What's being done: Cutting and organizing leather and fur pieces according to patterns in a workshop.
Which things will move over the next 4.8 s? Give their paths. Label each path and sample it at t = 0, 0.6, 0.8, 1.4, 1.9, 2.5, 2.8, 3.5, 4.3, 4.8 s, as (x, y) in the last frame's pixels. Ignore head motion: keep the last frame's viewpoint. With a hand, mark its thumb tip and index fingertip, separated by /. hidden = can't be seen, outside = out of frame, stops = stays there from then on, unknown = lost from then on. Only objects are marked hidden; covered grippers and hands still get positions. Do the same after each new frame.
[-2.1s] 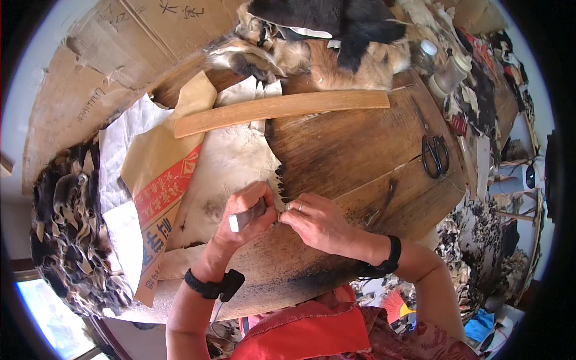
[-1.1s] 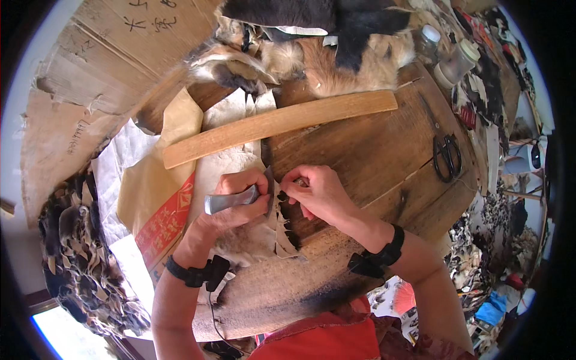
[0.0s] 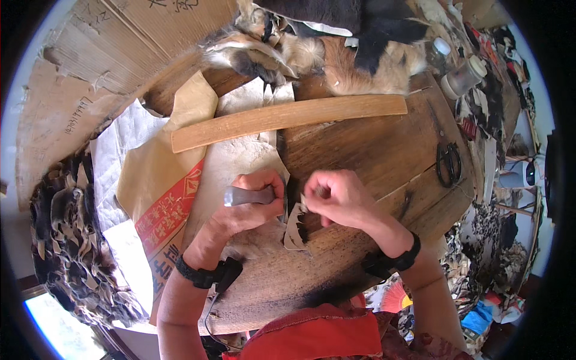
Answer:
metal leather-cutting knife: (254, 195) (263, 259) (303, 287) (334, 100) (317, 178) (205, 146) (202, 155) stops
long wooden ruler: (290, 114) (290, 114) (290, 114) (275, 100) (262, 185) (188, 139) (222, 136) stops
printed brown paper pattern: (167, 180) (167, 180) (167, 180) (190, 176) (150, 171) (181, 158) (187, 167) stops
large pieced fur hide panel: (239, 166) (239, 166) (239, 166) (239, 166) (239, 166) (239, 166) (239, 166) (239, 166) (224, 218) (206, 201)
black fur pelt with white back: hidden hidden hidden (43, 212) (43, 212) (43, 212) (43, 212) hidden (113, 171) (113, 171)
left hand: (278, 202)/(276, 197) (296, 244)/(293, 235) (320, 266)/(322, 253) (207, 302)/(188, 295) (168, 240)/(140, 218) (125, 243)/(123, 236) (60, 228)/(59, 228) unknown
right hand: (311, 199)/(314, 194) (370, 303)/(361, 288) (296, 285)/(277, 268) (335, 113)/(329, 91) (325, 179)/(297, 158) (222, 158)/(201, 135) (221, 204)/(200, 182) (222, 292)/(214, 277) (246, 278)/(230, 273) (184, 185)/(194, 181)

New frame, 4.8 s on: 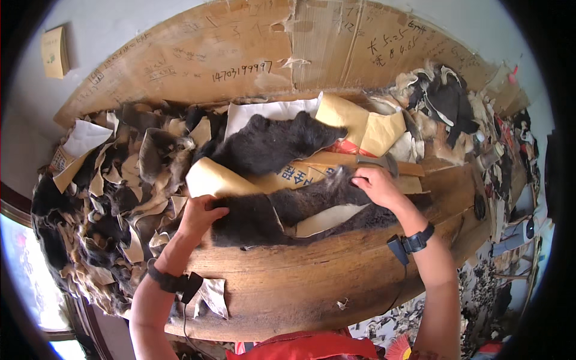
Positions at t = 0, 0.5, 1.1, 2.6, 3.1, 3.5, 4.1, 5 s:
large pieced fur hide panel: (311, 211) (303, 212) (301, 207) (334, 213) (332, 213) (332, 211) (333, 212) (326, 211)
tan and gray fur scrap: hidden hidden hidden (69, 154) (125, 171) hidden hidden hidden
left hand: (225, 213)/(222, 206) (222, 201)/(223, 198) (196, 194)/(195, 191) (63, 158)/(66, 154) (134, 193)/(131, 172) (103, 180)/(100, 163) (71, 168)/(73, 164) (55, 149)/(58, 156)
right hand: (354, 181)/(358, 181) (361, 184)/(363, 184) (325, 207)/(327, 202) (350, 208)/(354, 203) (352, 208)/(355, 206) (350, 208)/(353, 205) (354, 208)/(357, 206) (349, 207)/(352, 205)

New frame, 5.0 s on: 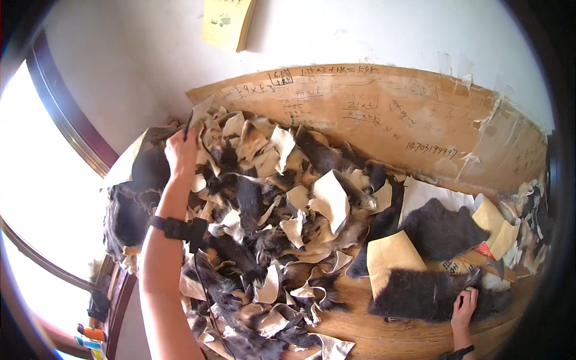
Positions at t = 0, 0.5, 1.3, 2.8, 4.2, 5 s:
fur scrap with cream tuft: hidden hidden hidden (353, 184) (353, 184) (350, 205)
left hand: (193, 128)/(192, 138) (247, 166)/(244, 161) (154, 107)/(153, 95) (243, 155)/(248, 150) (297, 170)/(303, 160) (308, 192)/(311, 185)

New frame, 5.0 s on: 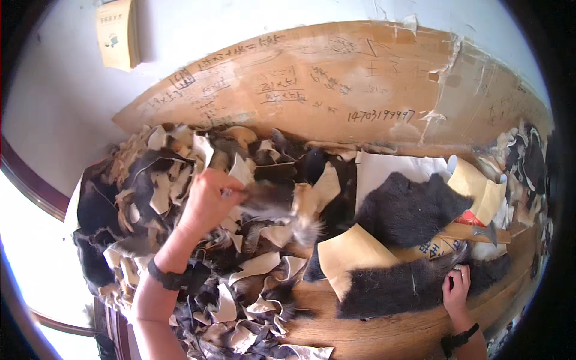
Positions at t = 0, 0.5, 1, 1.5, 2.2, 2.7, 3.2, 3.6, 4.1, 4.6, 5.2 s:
large pieced fur hide panel: (419, 286) (418, 284) (410, 283) (415, 279) (412, 268) (416, 271) (414, 276) (410, 279) (431, 296) (485, 263) (485, 263)
black fur pelt with white back: (412, 210) (412, 210) (412, 210) (412, 210) (412, 210) (412, 210) (412, 210) (412, 210) (412, 206) (455, 233) (408, 248)
gray-brown fur piece: (243, 157) (237, 159) (260, 157) (383, 233) (368, 225) (372, 226) (366, 230) (294, 171) (294, 178) stops
fur scrap with cream tuft: (288, 205) (310, 213) stops
left hand: (238, 199)/(240, 190) (216, 157)/(218, 140) (254, 164)/(259, 158) (360, 255)/(355, 256) (347, 249)/(337, 243) (351, 248)/(341, 250) (347, 246)/(344, 247) (350, 229)/(345, 217) (371, 238)/(375, 230) (461, 251)/(462, 238) outside/(374, 354)
right hand: (446, 279)/(450, 276) (448, 279)/(451, 277) (444, 278)/(448, 275) (441, 276)/(446, 274) (449, 261)/(455, 259) (419, 237)/(423, 232) (429, 248)/(431, 244) (450, 250)/(455, 239) (441, 348)/(440, 335) (443, 252)/(459, 221) (492, 270)/(491, 256)

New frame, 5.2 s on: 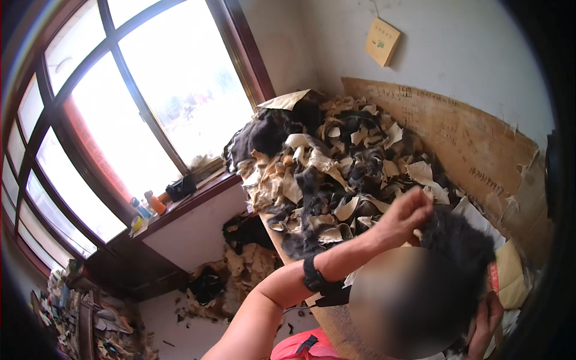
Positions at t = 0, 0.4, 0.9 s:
black fur pelt with white back: (455, 252) (435, 297) (403, 346)
left hand: (432, 205)/(431, 211) (350, 283)/(361, 264) (390, 336)/(403, 321)
right hand: (489, 300)/(493, 290) (436, 354)/(436, 351) (410, 356)/(414, 342)

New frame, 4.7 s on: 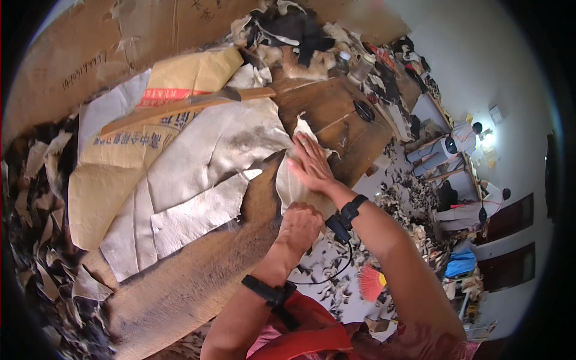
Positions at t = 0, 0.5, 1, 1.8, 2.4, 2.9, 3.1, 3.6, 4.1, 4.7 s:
black fur pelt with white back: (304, 184) (304, 189) (301, 178) (298, 193) (301, 196) (272, 231) (219, 273) (195, 273) (202, 265) (199, 270)
left hand: (312, 224)/(311, 223) (300, 247)/(303, 241) (306, 234)/(310, 223) (307, 253)/(299, 222) (299, 228)/(277, 204) (241, 270)/(226, 264) (180, 301)/(174, 301) (162, 293)/(136, 281) (200, 280)/(162, 267) (191, 290)/(152, 283)
right hand: (291, 161)/(296, 137) (287, 160)/(293, 132) (287, 171)/(298, 145) (306, 175)/(310, 156) (316, 147)/(317, 141) (307, 158)/(308, 157) (268, 210)/(268, 208) (236, 218)/(239, 211) (258, 201)/(255, 200) (225, 86)/(219, 85)

